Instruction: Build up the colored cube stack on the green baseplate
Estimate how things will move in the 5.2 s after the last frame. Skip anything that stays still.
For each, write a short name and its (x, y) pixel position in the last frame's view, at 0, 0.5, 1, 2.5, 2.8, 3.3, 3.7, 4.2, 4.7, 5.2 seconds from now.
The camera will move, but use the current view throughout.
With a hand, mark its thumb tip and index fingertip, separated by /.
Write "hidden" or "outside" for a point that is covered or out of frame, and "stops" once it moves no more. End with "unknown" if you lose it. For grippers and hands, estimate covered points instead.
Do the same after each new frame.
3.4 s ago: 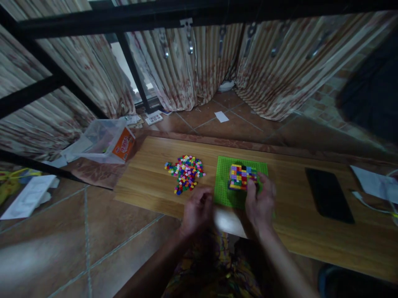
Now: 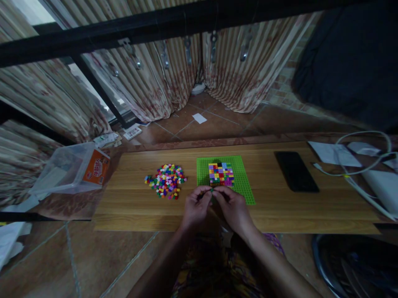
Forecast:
small red-orange cube: hidden hidden hidden (214, 199) (215, 196) (221, 189) (218, 182) (216, 182) hidden hidden
left hand: (214, 191)/(211, 191) (211, 188)/(210, 186) (212, 191)/(211, 184) (212, 192)/(213, 208) (215, 193)/(215, 209) (213, 191)/(212, 200) (212, 193)/(211, 200) (211, 194)/(210, 201) (210, 193)/(211, 200) (209, 193)/(210, 198)
right hand: (214, 192)/(211, 194) (217, 186)/(212, 186) (216, 186)/(212, 185) (214, 203)/(211, 199) (217, 200)/(216, 198) (222, 189)/(221, 188) (221, 185)/(214, 183) (217, 185)/(213, 182) (220, 180)/(221, 176) (217, 180)/(219, 176)

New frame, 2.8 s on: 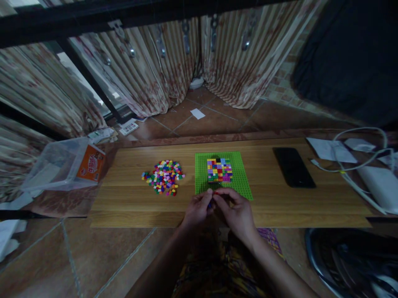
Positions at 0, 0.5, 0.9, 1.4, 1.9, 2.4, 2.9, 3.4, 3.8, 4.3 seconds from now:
small red-orange cube: (213, 192) (219, 185) (216, 178) (214, 178) hidden hidden hidden hidden hidden hidden
small dark blue cube: hidden hidden hidden hidden hidden hidden (205, 198) (212, 192) (217, 186) (224, 180)
left hand: (213, 189)/(213, 205) (212, 187)/(210, 196) (210, 189)/(209, 196) (210, 191)/(209, 198) (208, 190)/(209, 196) (207, 189)/(209, 194) (197, 187)/(207, 187) (211, 196)/(215, 193) (221, 199)/(218, 196) (214, 190)/(212, 189)
right hand: (216, 196)/(214, 195) (220, 186)/(219, 184) (219, 181)/(213, 179) (215, 181)/(211, 179) (219, 176)/(220, 172) (215, 177)/(217, 172) (219, 187)/(214, 185) (214, 201)/(210, 200) (219, 202)/(213, 200) (227, 183)/(224, 181)

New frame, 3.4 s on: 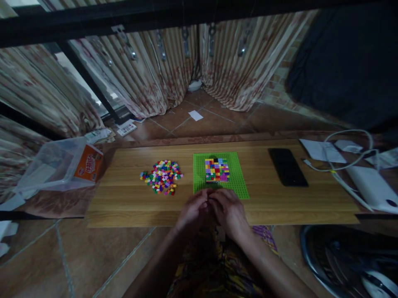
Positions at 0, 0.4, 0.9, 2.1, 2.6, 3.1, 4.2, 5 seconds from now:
small dark blue cube: (209, 190) (215, 185) (221, 179) (219, 177) hidden hidden hidden hidden
small yellow cube: hidden hidden hidden hidden hidden (207, 192) (215, 177) hidden
left hand: (209, 194)/(212, 192) (218, 197)/(215, 194) (211, 189)/(209, 188) (211, 193)/(208, 192) stops
right hand: (212, 200)/(208, 199) (216, 201)/(210, 199) (224, 182)/(221, 180) (222, 177)/(223, 172) (219, 173)/(224, 166) (221, 185)/(218, 180) (217, 179)/(215, 178) (217, 176)/(218, 174)

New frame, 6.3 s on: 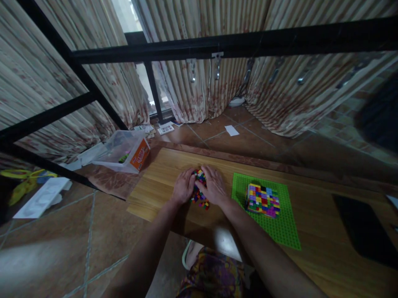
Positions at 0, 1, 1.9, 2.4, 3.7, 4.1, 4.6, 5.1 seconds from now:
pile of loose colored cubes: (199, 185) (201, 196) (197, 194) (195, 195) (197, 194) (197, 193) (201, 192) (201, 192)
small blue cube: hidden hidden hidden hidden hidden hidden (241, 219) (284, 213)
left hand: (194, 177)/(197, 170) (201, 179)/(202, 177) (179, 185)/(182, 179) (197, 213)/(189, 186) (190, 201)/(187, 189) (191, 201)/(187, 189) (187, 199)/(181, 187) (235, 216)/(236, 201)
right hand: (197, 182)/(201, 168) (200, 181)/(202, 179) (203, 178)/(204, 184) (199, 191)/(196, 185) (204, 195)/(203, 193) (204, 196)/(203, 197) (244, 221)/(236, 217) (290, 219)/(284, 214)

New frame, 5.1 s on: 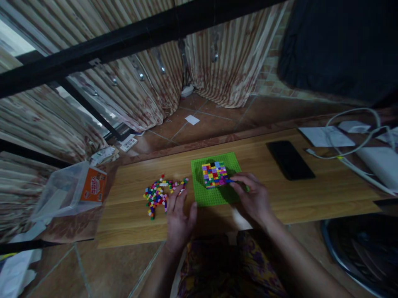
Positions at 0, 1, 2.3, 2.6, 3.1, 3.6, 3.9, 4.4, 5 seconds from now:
small blue cube: (228, 180) (218, 180) hidden hidden hidden hidden hidden hidden hidden
small dark green cube: hidden hidden hidden (184, 195) (185, 201) (201, 200) (224, 184) (227, 182) (222, 180)
left hand: (193, 203)/(189, 190) (212, 198)/(217, 183) (172, 221)/(170, 217) (171, 215)/(171, 212) stops
right hand: (233, 183)/(229, 181) (223, 183)/(218, 183) (185, 209)/(181, 210) (185, 198)/(183, 195) (185, 203)/(183, 201) (201, 200)/(199, 199) (226, 186)/(224, 182) (231, 186)/(225, 181) (224, 181)/(219, 181)

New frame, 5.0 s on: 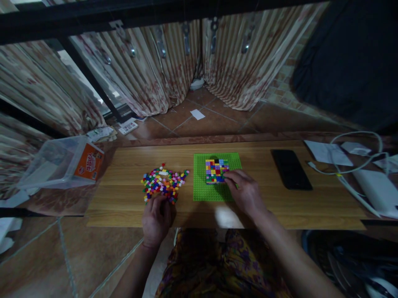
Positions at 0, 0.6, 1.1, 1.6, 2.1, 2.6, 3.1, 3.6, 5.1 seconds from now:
small white cube: hidden hidden hidden hidden hidden hidden (225, 187) (203, 208) (225, 178)
left hand: (167, 203)/(167, 198) (168, 203)/(167, 199) (167, 203)/(167, 199) (167, 203)/(167, 199) (165, 205)/(167, 200) (164, 205)/(167, 200) (166, 204)/(167, 199) (200, 207)/(204, 209) (200, 199)/(200, 200)
right hand: (227, 178)/(221, 178) (227, 181)/(219, 179) (225, 171)/(231, 163) (222, 172)/(227, 164) (184, 204)/(181, 202) (174, 204)/(175, 203) (222, 189)/(224, 187) (204, 211)/(201, 209) (226, 181)/(223, 179)

